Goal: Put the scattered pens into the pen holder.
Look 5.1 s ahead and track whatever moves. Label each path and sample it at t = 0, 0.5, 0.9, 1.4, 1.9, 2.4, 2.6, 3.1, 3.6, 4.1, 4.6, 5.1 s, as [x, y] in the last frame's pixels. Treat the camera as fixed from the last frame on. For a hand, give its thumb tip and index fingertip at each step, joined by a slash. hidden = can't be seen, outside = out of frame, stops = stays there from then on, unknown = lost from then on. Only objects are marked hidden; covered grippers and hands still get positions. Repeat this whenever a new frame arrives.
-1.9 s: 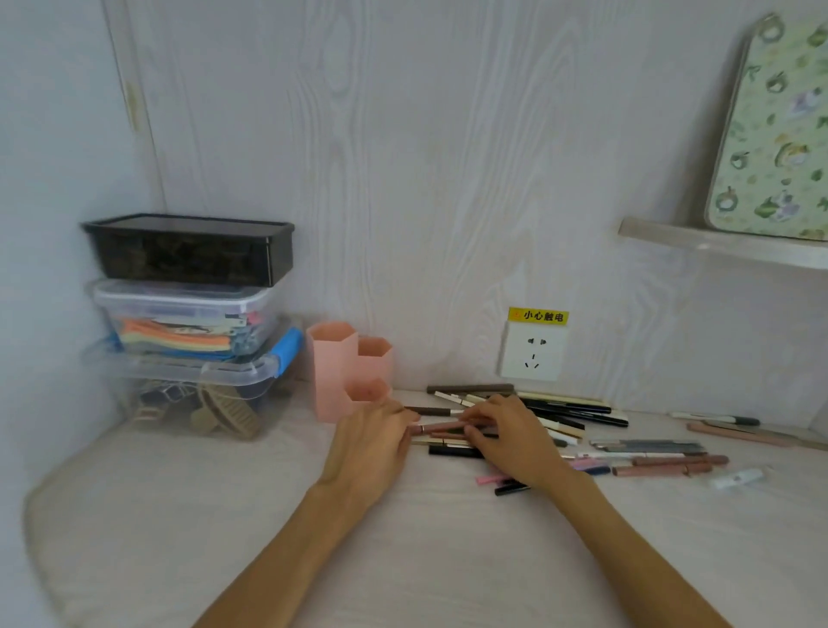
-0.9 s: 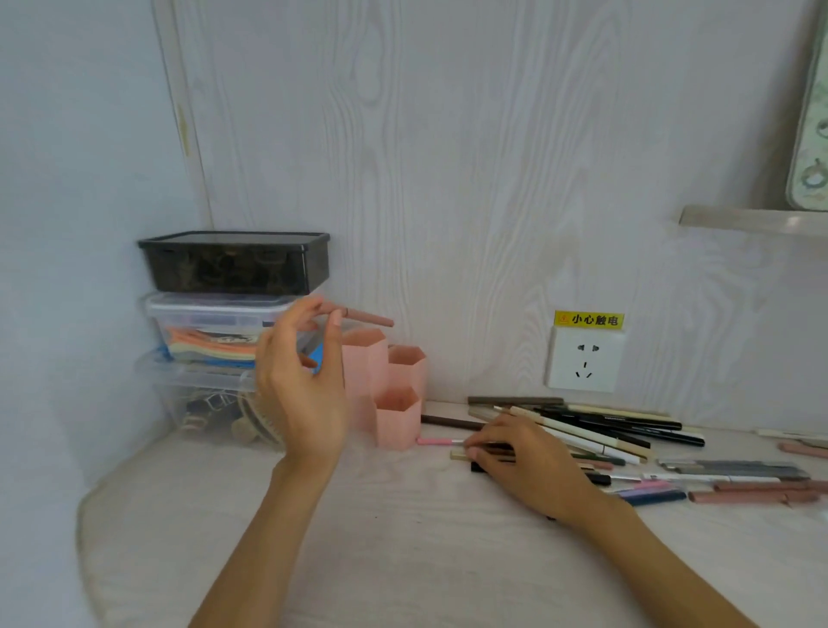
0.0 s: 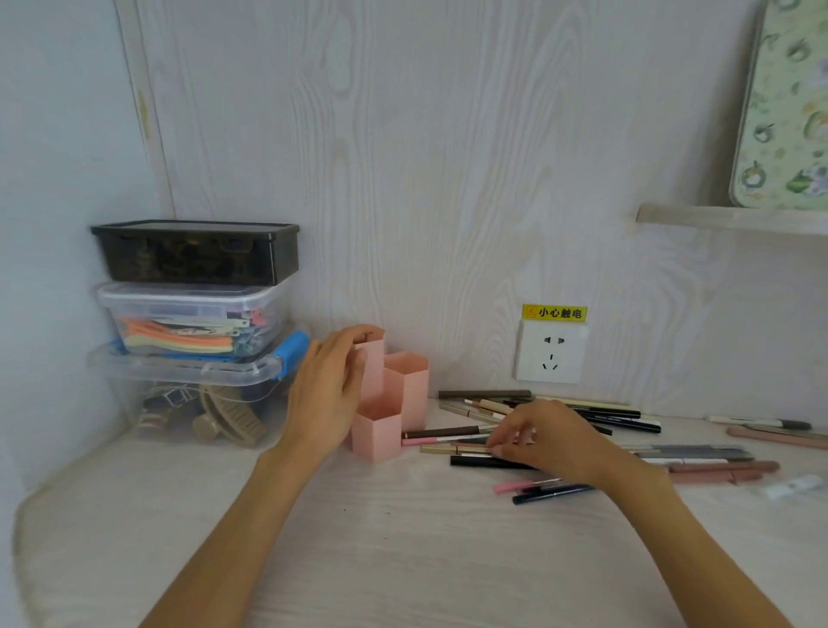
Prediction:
slim gold pen: [459, 449] [459, 449] [472, 461] [437, 404] [375, 289] [394, 316] [399, 323] stops
long dusty rose pen: hidden hidden hidden [491, 424] [463, 432] [478, 422] [489, 383] [528, 367] [430, 280] [414, 314] stops
slim silver lilac pen: hidden hidden hidden hidden hidden hidden hidden hidden hidden hidden [464, 448] [368, 303]
black pen with white lettering: [492, 462] [492, 462] [492, 462] [492, 462] [492, 462] [492, 462] [535, 469] [505, 456] stops
left hand: [361, 353]/[375, 328] [430, 394]/[431, 378] [450, 455]/[447, 443] [408, 378]/[416, 374] [347, 265]/[329, 251] [409, 346]/[401, 314] [569, 480]/[533, 453] [467, 462]/[458, 453] [457, 462]/[447, 447] [451, 458]/[444, 447] [449, 452]/[440, 439] [315, 288]/[310, 275]
right hand: [488, 447]/[481, 447] [485, 449]/[473, 439] [491, 452]/[484, 450] [470, 433]/[469, 434] [466, 435]/[453, 428] [470, 430]/[457, 421] [498, 392]/[489, 384] [554, 342]/[565, 326] [435, 265]/[452, 230] [451, 356]/[439, 350] [478, 429]/[472, 430] [452, 441]/[448, 428]

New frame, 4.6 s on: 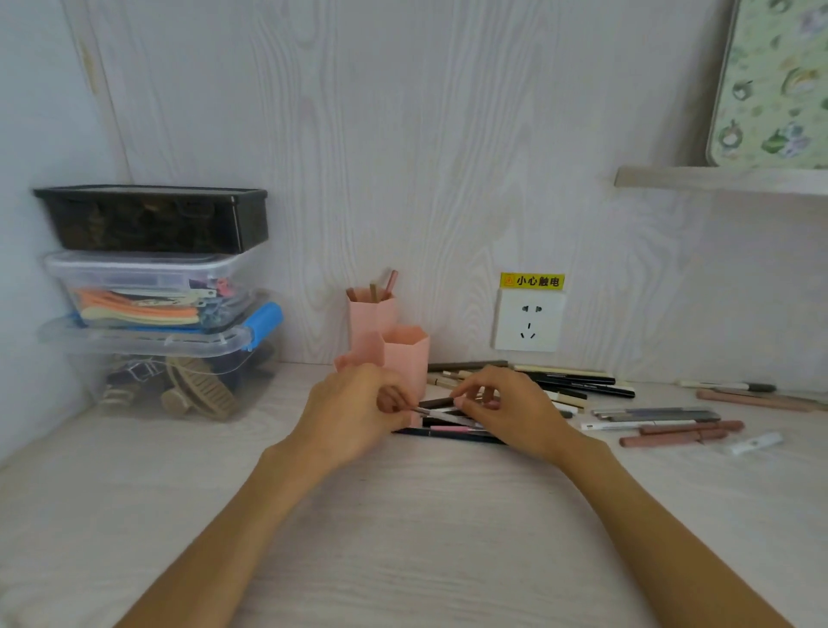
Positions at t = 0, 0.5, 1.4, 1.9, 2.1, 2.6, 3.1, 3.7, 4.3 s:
slim silver lilac pen: [440, 416] [336, 267] hidden hidden hidden hidden hidden hidden hidden
pink and silver pen: [423, 410] [423, 410] [421, 417] [515, 318] [531, 345] [438, 252] hidden hidden hidden
navy blue pen: [450, 435] [450, 435] [450, 435] [450, 435] [450, 435] [450, 435] [401, 431] [408, 424] [355, 268]
pink and silver pen: [492, 442] [492, 442] [492, 442] [492, 442] [492, 442] [492, 442] [492, 442] [469, 434] [448, 427]
left hand: [424, 420]/[416, 407] [278, 250]/[273, 237] [358, 296]/[361, 247] [487, 462]/[488, 403] [471, 441]/[483, 410] [414, 434]/[422, 411] [387, 427]/[394, 403] [353, 419]/[357, 419] [322, 237]/[314, 222]
right hand: [454, 398]/[449, 398] [429, 410]/[425, 397] [417, 415]/[410, 407] [499, 324]/[498, 321] [544, 313]/[558, 293] [476, 236]/[500, 212] [381, 279]/[374, 268] [468, 436]/[467, 426] [453, 429]/[454, 428]

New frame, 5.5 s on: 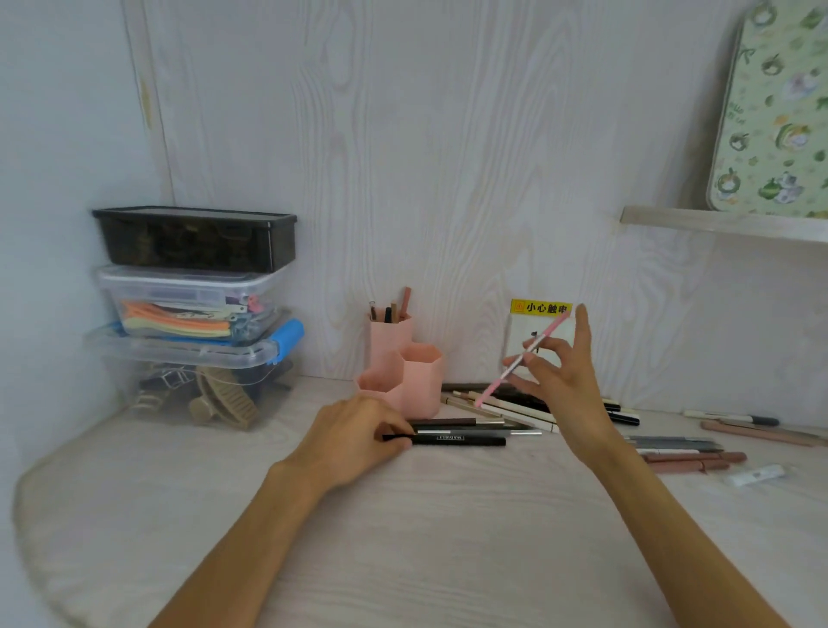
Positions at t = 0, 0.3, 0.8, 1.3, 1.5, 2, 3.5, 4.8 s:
pink and silver pen: [523, 357] [477, 270] [398, 306] stops
black pen with white lettering: [446, 440] [429, 433] [425, 433] [421, 398] [377, 338] [421, 333] [408, 344] [408, 344]
brown pen with silver cap: [455, 422] [455, 422] [455, 422] [455, 422] [455, 422] [450, 421] [342, 362] [348, 362]
dark green pencil: [472, 427] [472, 427] [472, 427] [472, 427] [472, 427] [448, 427] [442, 435] [334, 259]
gray and silver pen: [498, 433] [498, 433] [498, 433] [498, 433] [498, 433] [459, 432] [453, 438] [416, 430]
left hand: [414, 436]/[420, 427] [403, 442]/[399, 421] [395, 436]/[386, 425] [399, 370]/[399, 353] [354, 311]/[338, 294] [420, 353]/[415, 316] [366, 334]/[338, 307] [331, 228]/[283, 191]
right hand: [526, 351]/[578, 298] [476, 270]/[532, 222] [406, 303]/[403, 283] [469, 414]/[459, 409] [464, 425]/[455, 412] [476, 430]/[462, 404] [480, 430]/[463, 413] [465, 428]/[466, 428]

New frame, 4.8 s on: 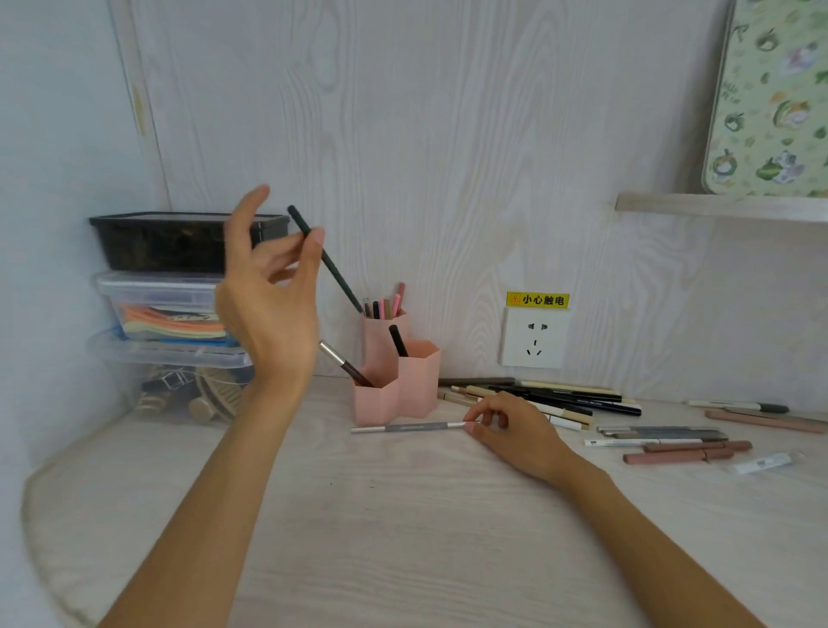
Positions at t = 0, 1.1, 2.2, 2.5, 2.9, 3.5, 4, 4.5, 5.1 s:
dark green pencil: [325, 259] [371, 304] [371, 304] [371, 304] [371, 304] [371, 304] hidden hidden hidden
gray and silver pen: [414, 427] [474, 356] hidden hidden hidden hidden hidden hidden hidden
beige pen: hidden [485, 408] [485, 408] [494, 410] [501, 418] [505, 415] [371, 260] hidden hidden
white pen: hidden [501, 410] [501, 410] hidden hidden hidden [504, 412] [504, 411] [481, 314]
left hand: [316, 228]/[268, 194] [365, 371]/[327, 360] [399, 372]/[381, 343] [465, 415]/[489, 409] [466, 412]/[493, 400] [502, 415]/[518, 411] [365, 241]/[350, 199] [382, 356]/[342, 315] [389, 384]/[361, 374]
right hand: [463, 425]/[464, 424] [529, 341]/[522, 332] [527, 409]/[512, 401] [508, 413]/[504, 410] [510, 420]/[503, 412] [508, 418]/[488, 398] [509, 416]/[487, 398] [503, 409]/[503, 399] [524, 305]/[521, 310]

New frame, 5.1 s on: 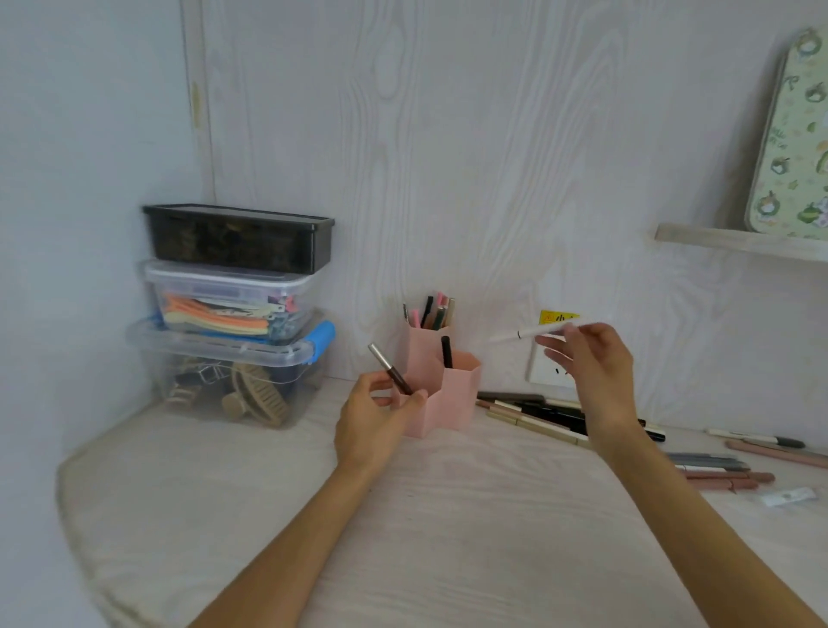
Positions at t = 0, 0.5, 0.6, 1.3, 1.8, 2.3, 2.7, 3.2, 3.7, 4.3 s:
white pen: [533, 331] [445, 306] [428, 313] [394, 365] stops
champagne gold pen: [543, 426] hidden hidden hidden [525, 418] [526, 420] [515, 416] [558, 288] [440, 266] [453, 314]
tan pen: [533, 429] [533, 429] [533, 429] [533, 429] [533, 429] [533, 429] [533, 429] [533, 429] [533, 429] [513, 421]
left hand: [425, 394]/[398, 382] [426, 390]/[394, 375] [427, 389]/[395, 374] [426, 387]/[374, 375] [453, 417]/[452, 407] [453, 401]/[429, 407] [443, 398]/[404, 382] stops
right hand: [568, 325]/[566, 330] [452, 295]/[467, 256] [435, 301]/[443, 268] [437, 321]/[398, 287] [557, 427]/[541, 412] [540, 427]/[538, 420] [537, 423]/[536, 422] [566, 283]/[620, 237] [444, 272]/[460, 204] [529, 421]/[525, 419]

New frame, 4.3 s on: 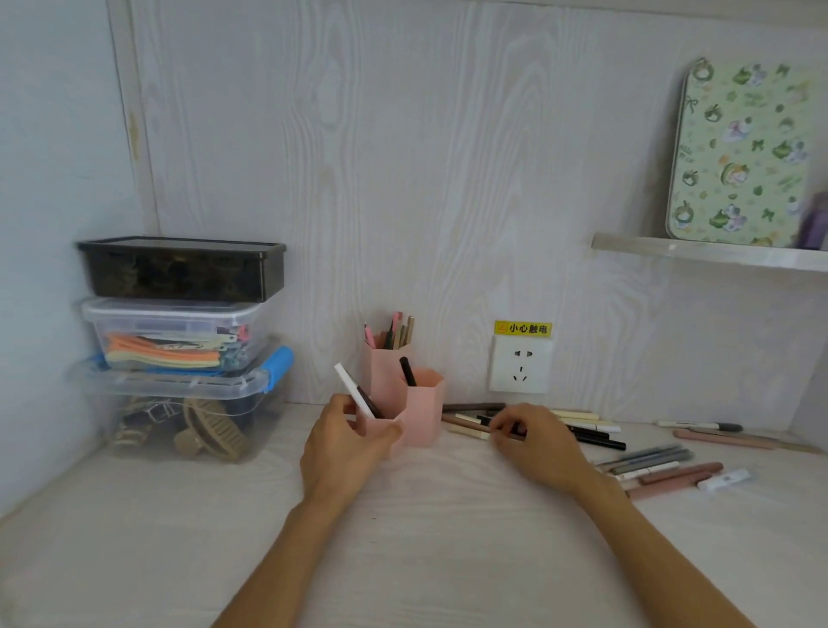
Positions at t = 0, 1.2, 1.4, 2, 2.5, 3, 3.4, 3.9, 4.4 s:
pink pen holder: [400, 400] [436, 431] [434, 429] [387, 404] [427, 422] [425, 421] [413, 411] [400, 408] [420, 419]
tan pen: [471, 433] [474, 350] [445, 344] [445, 344] [445, 344] [445, 344] [445, 344] [445, 344] hidden
slim rose gold pencil: [466, 422] [466, 422] [466, 422] [475, 402] [483, 361] [454, 398] [438, 372] stops
black pen with gold cap: hidden hidden [502, 426] [502, 426] [502, 426] [502, 426] [502, 426] [521, 360] [449, 387]
left hand: [405, 420]/[369, 406] [415, 456]/[403, 423] [414, 453]/[404, 420] [389, 425]/[352, 405] [414, 446]/[394, 416] [414, 444]/[391, 416] [409, 437]/[377, 412] [401, 433]/[368, 411] [417, 445]/[388, 420]
right hand: [491, 430]/[487, 429] [457, 362]/[457, 353] [510, 351]/[504, 345] [494, 408]/[492, 411] [469, 380]/[470, 378] [435, 328]/[432, 308] [498, 396]/[488, 394] [518, 344]/[520, 339] [452, 384]/[442, 349]

